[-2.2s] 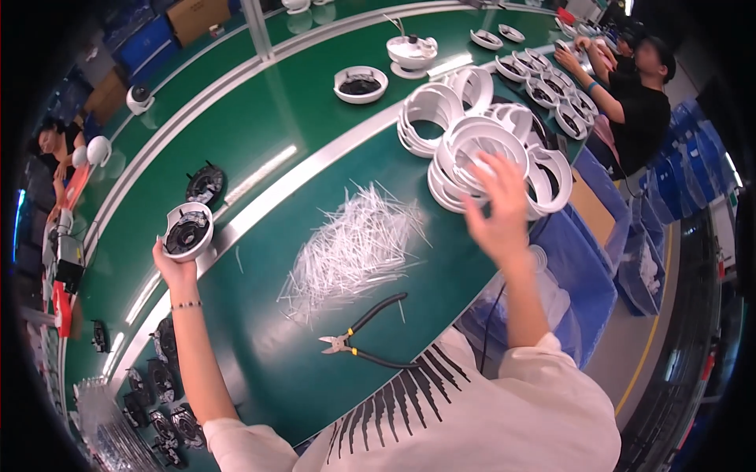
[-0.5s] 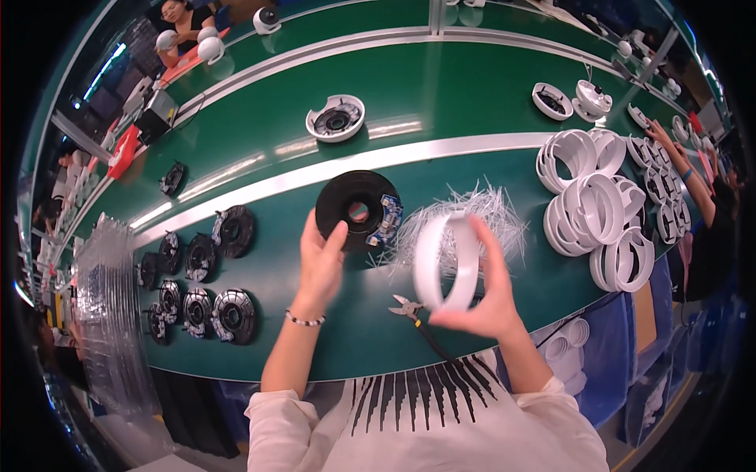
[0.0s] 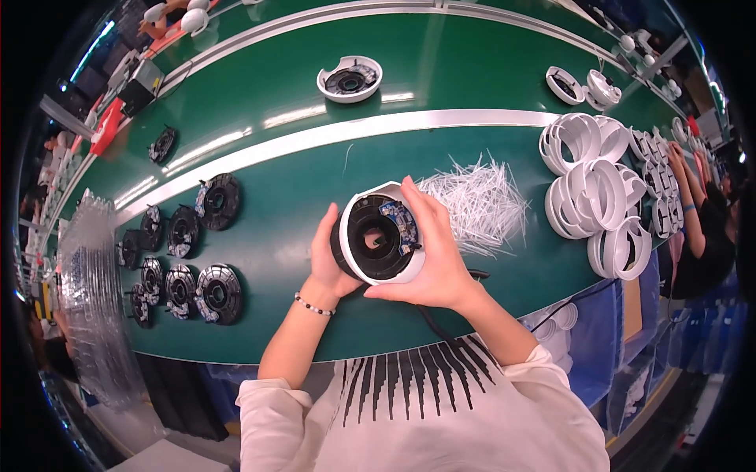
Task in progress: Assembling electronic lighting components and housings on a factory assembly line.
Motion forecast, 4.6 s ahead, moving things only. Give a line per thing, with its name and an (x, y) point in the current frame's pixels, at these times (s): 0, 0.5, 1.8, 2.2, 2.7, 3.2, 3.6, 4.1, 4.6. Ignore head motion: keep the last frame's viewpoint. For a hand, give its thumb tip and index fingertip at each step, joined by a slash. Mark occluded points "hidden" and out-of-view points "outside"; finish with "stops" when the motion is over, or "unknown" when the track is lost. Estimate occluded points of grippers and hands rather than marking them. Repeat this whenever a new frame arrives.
black disc with circuit board: (376, 237) (377, 242) (312, 97) (490, 83) stops
white plastic housing ring: (383, 234) (383, 243) (314, 98) (489, 84) stops
black disc with circuit board: (220, 201) (220, 201) (220, 201) (219, 202) (264, 200) (365, 201) (392, 229) (384, 236) (382, 230)
white plastic housing ring: (604, 194) (604, 194) (609, 199) (519, 247) (440, 301) (426, 220) (397, 227) (385, 234) (382, 233)
left hand: (331, 205)/(380, 199) (305, 209)/(379, 200) (292, 85)/(288, 88) (219, 188)/(216, 165) (254, 188)/(235, 174) (340, 198)/(336, 188) (325, 201)/(388, 194) (326, 202)/(380, 194) (319, 206)/(379, 193)
right hand: (375, 293)/(409, 183) (381, 296)/(381, 199) (605, 236)/(606, 228) (515, 290)/(521, 292) (442, 347)/(428, 274) (403, 285)/(463, 174) (372, 282)/(445, 173) (378, 294)/(434, 170) (373, 290)/(424, 171)

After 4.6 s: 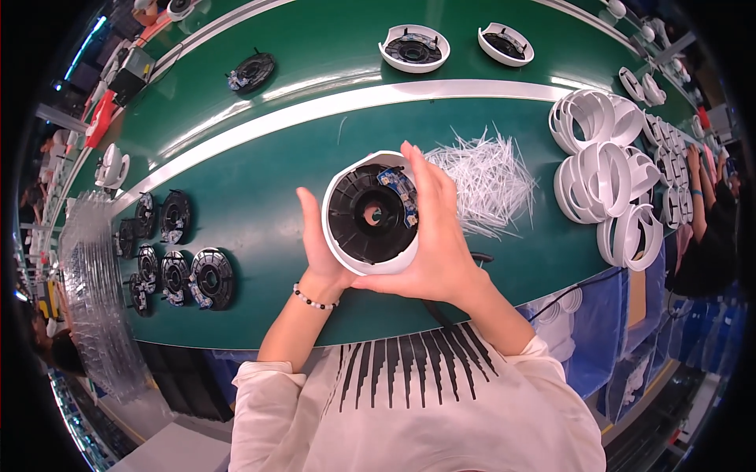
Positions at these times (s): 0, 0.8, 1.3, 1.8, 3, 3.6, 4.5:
black disc with circuit board: (372, 214) (372, 215) (370, 223) (360, 219) (335, 31) stops
white plastic housing ring: (374, 215) (391, 215) (372, 223) (358, 224) (334, 32) stops
black disc with circuit board: (252, 72) (252, 72) (252, 72) (252, 72) (252, 72) (389, 39) (333, 172)
white plastic housing ring: (607, 178) (607, 178) (607, 178) (607, 178) (610, 189) (629, 180) (414, 275)
left hand: (307, 185)/(372, 169) (326, 188)/(367, 161) (298, 187)/(379, 172) (332, 234)/(364, 161) (276, 26)/(256, 12) (353, 35)/(358, 15) (322, 190)/(307, 164)
right hand: (365, 276)/(420, 146) (398, 281)/(412, 148) (379, 280)/(387, 159) (352, 274)/(405, 165) (594, 222)/(603, 208) (612, 218)/(614, 214) (422, 325)/(396, 244)

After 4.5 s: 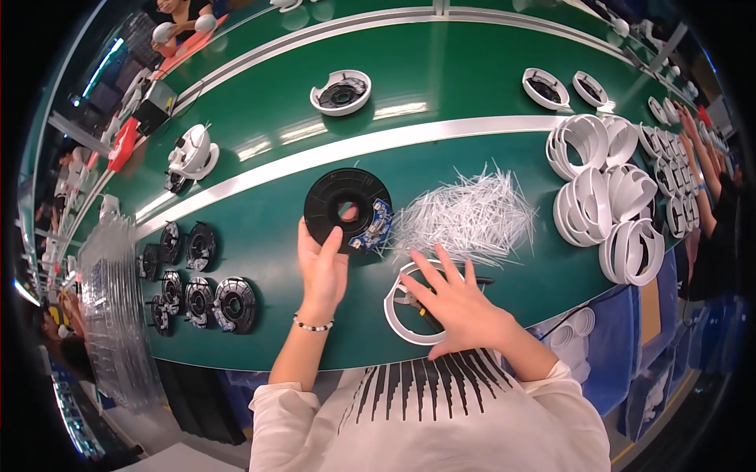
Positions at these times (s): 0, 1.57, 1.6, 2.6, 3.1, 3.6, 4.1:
black disc with circuit board: (348, 211) (344, 257) (345, 255) (371, 250) (396, 133) (387, 84) (510, 89)
white plastic housing ring: (423, 302) (327, 265) (328, 262) (371, 252) (395, 135) (388, 86) (509, 90)
white camera assembly with motor and wires: (193, 153) (193, 153) (193, 153) (193, 153) (193, 153) (193, 153) (298, 100)
black and yellow cutting pliers: (425, 303) (425, 303) (425, 303) (425, 303) (425, 303) (425, 303) (445, 290)
left hand: (339, 226)/(325, 203) (298, 232)/(368, 211) (292, 236)/(363, 212) (339, 251)/(366, 219) (349, 122)/(369, 119) (354, 88)/(354, 93) (298, 130)/(263, 105)
right hand: (432, 348)/(406, 274) (365, 304)/(365, 197) (359, 304)/(364, 196) (364, 294)/(397, 207) (427, 314)/(455, 245) (455, 346)/(463, 285) (469, 325)/(469, 287)

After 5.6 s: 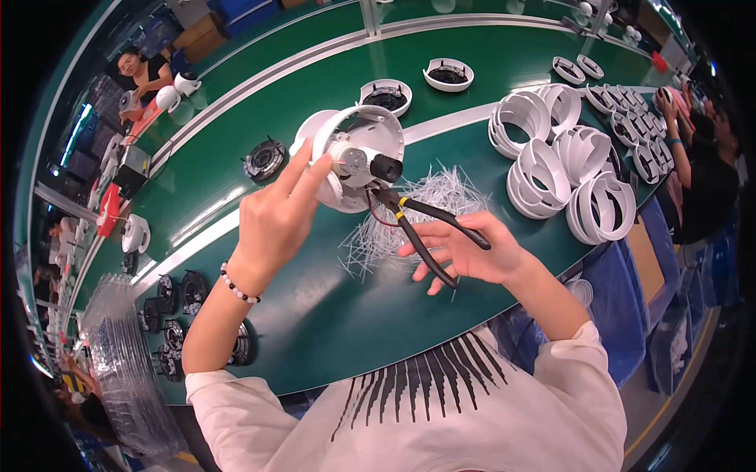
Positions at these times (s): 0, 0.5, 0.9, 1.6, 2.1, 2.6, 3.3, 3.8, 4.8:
white camera assembly with motor and wires: (354, 157) (381, 165) (406, 164) (417, 171) (422, 176) (427, 177) (349, 78) (281, 113) (331, 89)
black and yellow cutting pliers: (405, 212) (412, 221) (424, 224) (434, 228) (441, 228) (446, 230) (482, 280) (419, 307) (389, 321)
black disc with circuit board: (266, 160) (266, 160) (266, 160) (266, 160) (266, 160) (266, 160) (266, 160) (266, 160) (356, 188)
left hand: (306, 195)/(326, 156) (322, 195)/(351, 166) (346, 189)/(373, 163) (357, 192)/(386, 167) (362, 189)/(387, 154) (366, 187)/(388, 147) (321, 113)/(306, 81) (284, 134)/(254, 121) (324, 203)/(318, 186)
right hand: (459, 218)/(408, 233) (429, 256)/(411, 246) (445, 253)/(421, 253) (453, 242)/(429, 260) (453, 230)/(434, 260) (462, 228)/(438, 260) (485, 336)/(470, 291) (439, 331)/(434, 286) (552, 206)/(556, 197)

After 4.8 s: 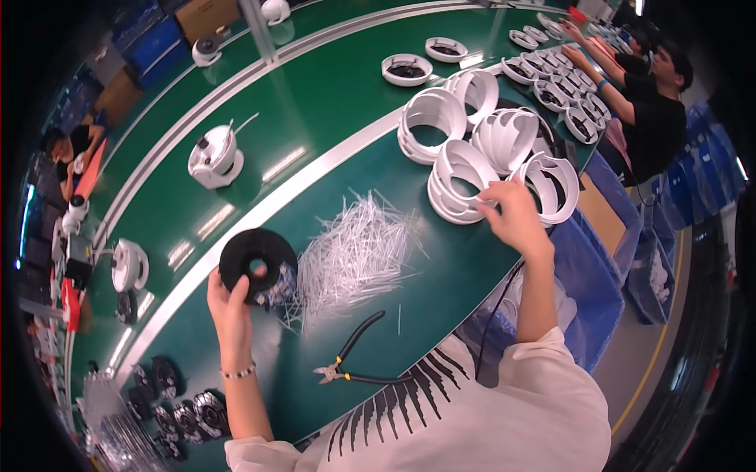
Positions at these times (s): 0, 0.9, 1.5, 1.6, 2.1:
black disc with circuit board: (259, 267) (219, 328) (215, 337) (228, 339) (248, 362)
white plastic housing ring: (468, 176) (341, 345) (293, 322) (269, 316) (267, 353)
left hand: (243, 276)/(233, 259) (236, 334)/(223, 320) (242, 344)/(224, 323) (257, 350)/(239, 323) (219, 342)/(275, 315)
right hand: (481, 208)/(483, 196) (327, 386)/(336, 370) (295, 366)/(299, 271) (274, 362)/(278, 266) (297, 392)/(259, 298)

